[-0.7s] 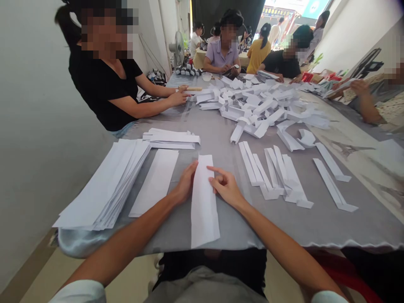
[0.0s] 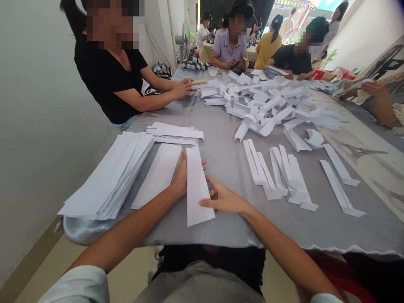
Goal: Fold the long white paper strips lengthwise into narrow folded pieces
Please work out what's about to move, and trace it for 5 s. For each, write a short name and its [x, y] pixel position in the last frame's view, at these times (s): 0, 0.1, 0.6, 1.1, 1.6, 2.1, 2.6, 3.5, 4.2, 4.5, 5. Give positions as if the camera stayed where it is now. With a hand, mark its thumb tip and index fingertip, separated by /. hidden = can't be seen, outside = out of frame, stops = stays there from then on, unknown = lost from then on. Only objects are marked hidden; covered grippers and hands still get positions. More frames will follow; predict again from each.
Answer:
long white paper strip: [198, 185] [198, 185] [196, 187] [205, 182] [203, 183] [198, 204] [196, 209] [192, 208] [185, 210] [182, 210] [181, 211]
left hand: [183, 148]/[201, 158] [182, 148]/[202, 159] [192, 156]/[197, 154] [203, 157]/[195, 151] [199, 154]/[199, 156] [212, 167]/[212, 165] [216, 174]/[217, 169] [216, 173]/[216, 169] [216, 173]/[213, 163] [214, 170]/[211, 164] [213, 169]/[208, 164]
right hand: [200, 203]/[200, 180] [199, 203]/[199, 181] [193, 200]/[194, 188] [195, 192]/[202, 181] [201, 189]/[203, 187] [215, 171]/[217, 166] [218, 169]/[216, 163] [218, 170]/[215, 164] [215, 171]/[218, 177] [217, 169]/[215, 177] [215, 173]/[211, 168]

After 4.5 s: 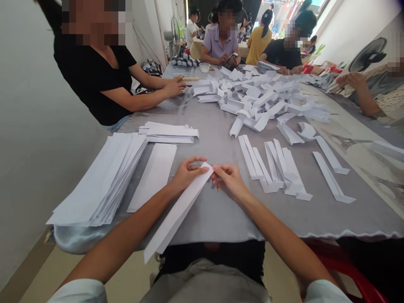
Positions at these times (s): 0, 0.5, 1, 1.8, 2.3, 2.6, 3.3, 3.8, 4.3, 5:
long white paper strip: [180, 210] [179, 212] [190, 133] [202, 138] [207, 144] [203, 142] [202, 146] [203, 151] [203, 156] [207, 163]
left hand: [211, 168]/[207, 162] [209, 167]/[204, 162] [200, 155]/[207, 169] [213, 177]/[210, 172] [215, 179]/[214, 175] [213, 172]/[208, 175] [212, 170]/[206, 176] [212, 170]/[207, 176] [212, 171]/[207, 175] [210, 170]/[205, 173]
right hand: [213, 166]/[212, 174] [212, 171]/[208, 166] [212, 171]/[210, 171] [211, 169]/[211, 174] [212, 168]/[213, 174] [211, 168]/[211, 174] [210, 167]/[210, 175] [212, 167]/[209, 174] [211, 168]/[210, 175] [211, 168]/[211, 179]

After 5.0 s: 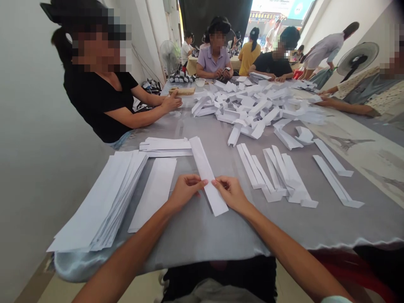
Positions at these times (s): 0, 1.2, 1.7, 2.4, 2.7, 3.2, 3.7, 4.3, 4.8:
long white paper strip: [208, 176] [211, 185] [212, 189] [214, 196] [213, 201] [214, 208] [210, 211] [208, 217] [205, 223]
left hand: [211, 183]/[206, 186] [212, 185]/[210, 186] [212, 183]/[208, 187] [210, 179]/[208, 185] [210, 180]/[206, 187] [211, 180]/[208, 186] [211, 179]/[205, 185] [210, 179]/[203, 186] [205, 174]/[203, 179]
right hand: [211, 181]/[212, 191] [211, 181]/[212, 186] [212, 180]/[213, 185] [212, 181]/[215, 188] [212, 180]/[214, 188] [211, 180]/[218, 191] [211, 181]/[216, 192] [210, 181]/[214, 192] [206, 187]/[213, 197]

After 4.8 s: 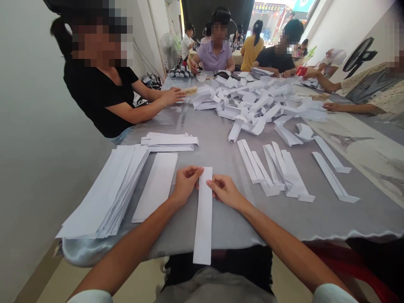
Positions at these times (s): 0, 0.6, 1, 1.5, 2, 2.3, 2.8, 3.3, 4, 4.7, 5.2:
long white paper strip: [205, 214] [188, 220] [190, 221] [215, 179] [201, 159] [201, 148] [209, 143] [200, 152] [210, 158] [201, 144] [199, 158]
left hand: [205, 168]/[203, 173] [203, 168]/[200, 178] [202, 168]/[202, 177] [208, 178]/[201, 192] [200, 156]/[199, 173] [201, 147]/[201, 155] [207, 108]/[199, 102] [188, 112]/[194, 103] [204, 121]/[197, 104] [193, 105]/[187, 106] [198, 108]/[190, 108]
right hand: [206, 181]/[213, 190] [208, 177]/[210, 188] [209, 176]/[214, 185] [234, 141]/[236, 152] [200, 122]/[196, 129] [200, 110]/[193, 124] [201, 119]/[195, 126] [206, 121]/[201, 128] [209, 121]/[207, 115] [200, 126]/[194, 107] [197, 116]/[203, 131]

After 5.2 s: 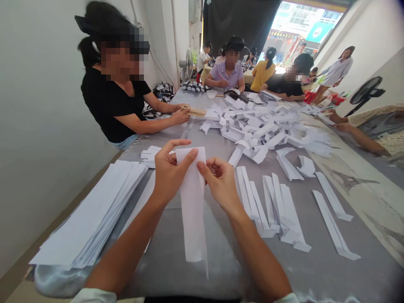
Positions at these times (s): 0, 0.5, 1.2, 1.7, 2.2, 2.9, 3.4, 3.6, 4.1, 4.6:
long white paper strip: [193, 205] [190, 200] [184, 181] [184, 181] [188, 190] [187, 184] [189, 179] [188, 179] [188, 177] [187, 174]
left hand: [199, 151]/[192, 146] [197, 152]/[190, 146] [172, 141]/[165, 150] [166, 137]/[162, 141] [197, 154]/[192, 161] [199, 158]/[196, 159] [199, 156]/[195, 156] [198, 155]/[193, 156] [199, 159]/[194, 155] [199, 159]/[191, 151]
right hand: [197, 161]/[203, 171] [195, 160]/[197, 172] [201, 183]/[193, 182] [210, 231]/[206, 168] [196, 164]/[197, 176] [194, 166]/[201, 178] [195, 164]/[202, 179] [195, 163]/[201, 179] [196, 163]/[204, 179] [193, 166]/[203, 182]

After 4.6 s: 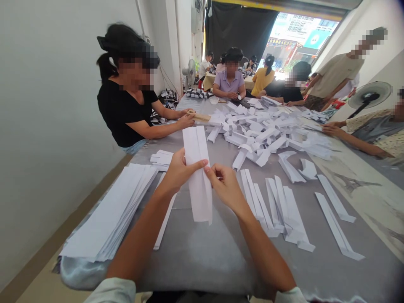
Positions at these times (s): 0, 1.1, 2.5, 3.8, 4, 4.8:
long white paper strip: [199, 174] [192, 157] [208, 159] [214, 189] [213, 184] [202, 165]
left hand: [210, 161]/[202, 154] [204, 154]/[193, 146] [207, 160]/[210, 159] [212, 155]/[208, 151] [203, 150]/[197, 144] [179, 143]/[172, 142]
right hand: [205, 167]/[213, 182] [202, 172]/[210, 186] [221, 162]/[218, 159] [213, 170]/[208, 156] [214, 172]/[208, 163] [235, 184]/[232, 187]

